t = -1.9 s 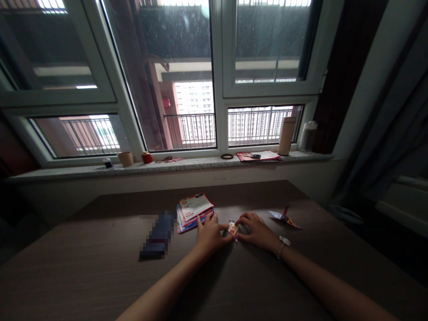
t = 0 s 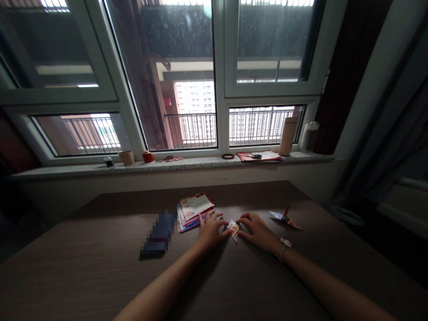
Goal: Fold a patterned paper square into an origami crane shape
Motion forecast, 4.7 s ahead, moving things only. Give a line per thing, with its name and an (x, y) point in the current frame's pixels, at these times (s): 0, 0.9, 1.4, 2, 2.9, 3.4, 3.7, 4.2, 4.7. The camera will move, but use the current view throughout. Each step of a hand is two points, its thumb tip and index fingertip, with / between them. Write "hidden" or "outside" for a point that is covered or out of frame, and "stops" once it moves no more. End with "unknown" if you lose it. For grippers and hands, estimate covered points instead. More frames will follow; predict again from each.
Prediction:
left hand: (231, 232)/(230, 225) (228, 229)/(230, 227) (228, 228)/(229, 227) (229, 226)/(228, 228) (229, 233)/(231, 230) (230, 233)/(232, 231) (231, 234)/(233, 232) stops

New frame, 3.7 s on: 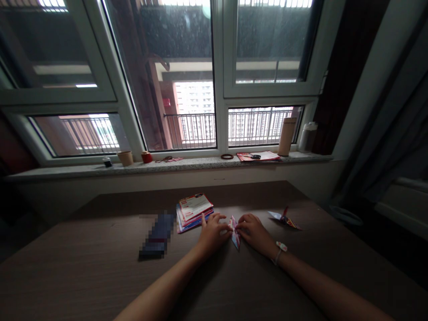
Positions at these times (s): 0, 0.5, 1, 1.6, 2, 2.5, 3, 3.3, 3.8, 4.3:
left hand: (230, 234)/(232, 232) (231, 234)/(233, 232) (233, 235)/(234, 233) (230, 236)/(231, 232) (230, 236)/(228, 233) (229, 236)/(228, 233) (230, 235)/(229, 234) (229, 229)/(231, 223) (227, 229)/(227, 227) (227, 224)/(226, 225)
right hand: (238, 230)/(234, 230) (238, 232)/(235, 232) (238, 233)/(237, 231) (239, 233)/(241, 232) (238, 233)/(241, 232) (240, 232)/(242, 232) (239, 231)/(239, 223) (239, 231)/(235, 225) (239, 229)/(237, 228) (239, 228)/(240, 229)

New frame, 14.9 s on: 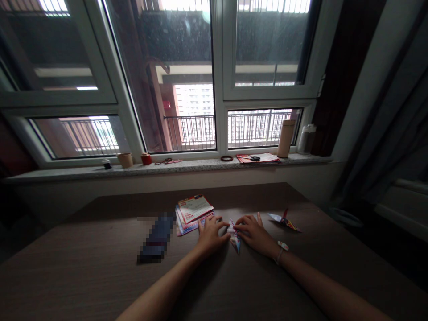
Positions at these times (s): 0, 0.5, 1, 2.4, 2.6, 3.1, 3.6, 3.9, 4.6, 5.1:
left hand: (229, 235)/(230, 227) (230, 235)/(230, 226) (229, 235)/(230, 226) (229, 235)/(230, 227) (229, 235)/(230, 227) (229, 226)/(228, 229) (229, 228)/(228, 228) stops

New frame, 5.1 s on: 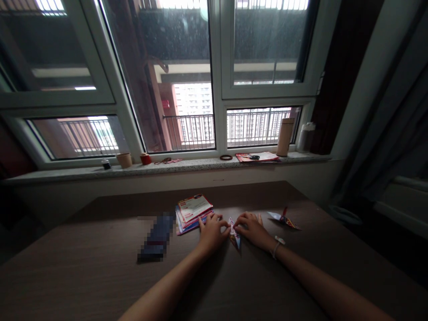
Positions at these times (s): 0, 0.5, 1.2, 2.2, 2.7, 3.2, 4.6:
left hand: (230, 230)/(230, 228) (232, 230)/(230, 227) (228, 231)/(230, 228) (231, 233)/(230, 231) (232, 237)/(230, 231) (233, 240)/(231, 232) (239, 257)/(233, 231)
right hand: (235, 227)/(234, 229) (234, 229)/(235, 226) (238, 230)/(234, 228) (238, 231)/(235, 228) (237, 238)/(236, 229) (238, 247)/(236, 229) (241, 241)/(237, 228)

